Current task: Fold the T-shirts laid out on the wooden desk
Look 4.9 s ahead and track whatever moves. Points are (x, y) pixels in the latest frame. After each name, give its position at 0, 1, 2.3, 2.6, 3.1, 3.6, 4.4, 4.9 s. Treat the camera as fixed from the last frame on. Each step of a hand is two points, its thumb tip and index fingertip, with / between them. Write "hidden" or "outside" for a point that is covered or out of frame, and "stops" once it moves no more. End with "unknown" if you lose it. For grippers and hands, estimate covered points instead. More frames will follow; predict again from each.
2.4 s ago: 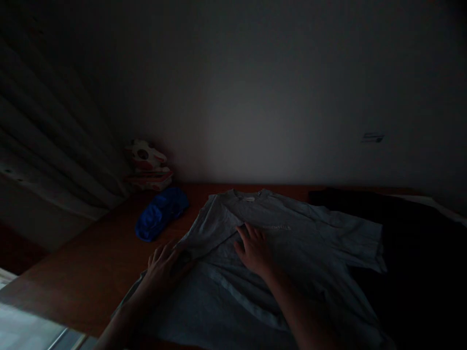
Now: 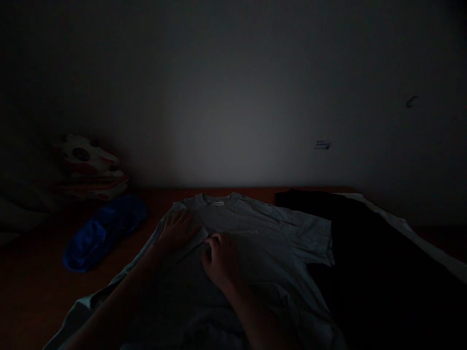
gray T-shirt: (226, 282) (222, 279) (218, 290) (222, 291) (221, 289) (211, 277) (211, 277) (211, 291)
right hand: (206, 249)/(204, 242) (277, 231)/(278, 233) (270, 274)/(266, 264) (279, 280)/(268, 265) (274, 273)/(270, 267) (269, 274)/(269, 275) (269, 271)/(271, 271) (272, 278)/(274, 281)

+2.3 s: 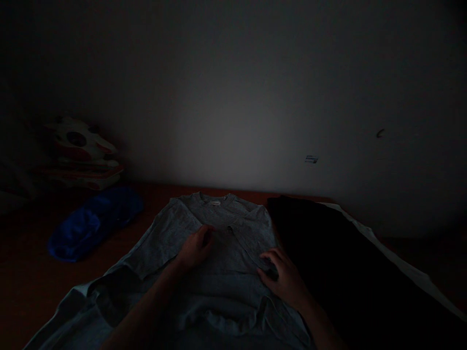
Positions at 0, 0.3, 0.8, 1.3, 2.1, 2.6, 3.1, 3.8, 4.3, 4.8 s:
gray T-shirt: (215, 282) (218, 283) (217, 281) (208, 270) (208, 270) (211, 281) (210, 284) stops
left hand: (216, 240)/(217, 234) (221, 231)/(223, 225) (222, 221)/(226, 219) (261, 228)/(267, 219) (253, 228)/(254, 220) (137, 285)/(143, 270) (99, 296)/(113, 276) (48, 318)/(69, 301) (79, 325)/(100, 310) (96, 297)/(110, 285)
right hand: (263, 269)/(260, 259) (271, 274)/(262, 260) (268, 267)/(264, 262) (263, 268)/(263, 269) (263, 266)/(264, 265) (267, 271)/(267, 274) (295, 325)/(290, 300) (325, 299)/(321, 296) (310, 335)/(302, 316) (297, 323)/(289, 291)

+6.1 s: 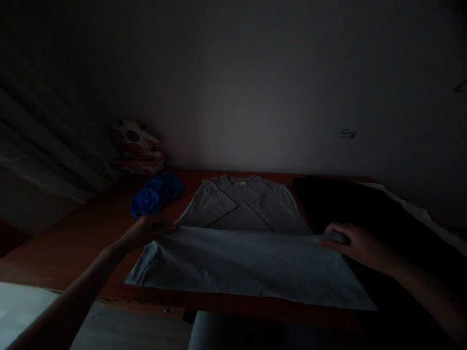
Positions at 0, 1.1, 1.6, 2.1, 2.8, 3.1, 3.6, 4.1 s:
left hand: (175, 229)/(166, 233) (174, 240)/(179, 240) (163, 262)/(166, 254) (144, 267)/(156, 270) (208, 282)/(218, 278) (208, 282)/(219, 277) (202, 273)/(217, 266) (206, 263)/(218, 254)
right hand: (320, 240)/(326, 244) (313, 250)/(316, 255) (342, 266)/(332, 265) (372, 288)/(344, 289) (302, 291)/(288, 290) (307, 291)/(288, 288) (310, 270)/(296, 267) (293, 234)/(293, 240)

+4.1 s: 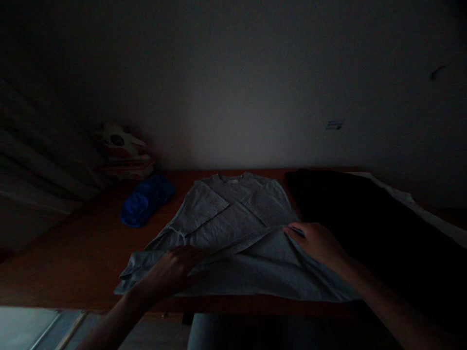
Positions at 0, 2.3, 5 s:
gray T-shirt: (233, 239) (231, 240) (236, 228)
right hand: (284, 228)/(285, 233) (278, 230)/(285, 226) (296, 176)/(302, 175)

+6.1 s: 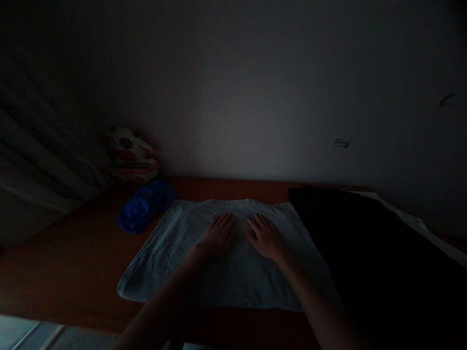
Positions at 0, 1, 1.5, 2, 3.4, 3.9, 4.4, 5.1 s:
gray T-shirt: (230, 253) (224, 250) (257, 263) (459, 265) (362, 240) stops
blue T-shirt with white print: (147, 205) (147, 205) (147, 205) hidden (143, 208) (161, 204) (231, 230) (231, 233)
left hand: (236, 234)/(235, 220) (183, 220)/(184, 214) unknown
right hand: (246, 232)/(249, 220) (279, 221)/(286, 215) (294, 235)/(293, 234) outside (256, 226)/(258, 232) (254, 227)/(256, 232) (248, 240)/(253, 215) (267, 215)/(265, 223)

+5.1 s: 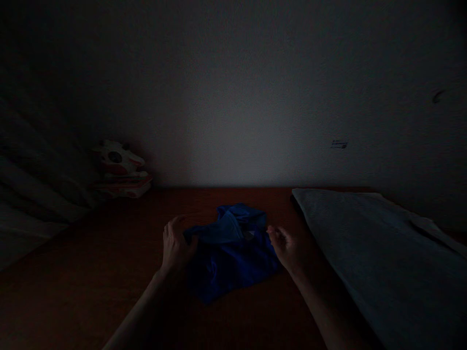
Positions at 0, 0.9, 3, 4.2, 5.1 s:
blue T-shirt with white print: (231, 250) (233, 243) (217, 254) (221, 255) (231, 274)
left hand: (194, 231)/(188, 219) (169, 222)/(171, 223) unknown
right hand: (270, 228)/(267, 236) (304, 218)/(299, 220) (288, 226)/(289, 218) (268, 242)/(267, 231) (267, 237)/(282, 250)

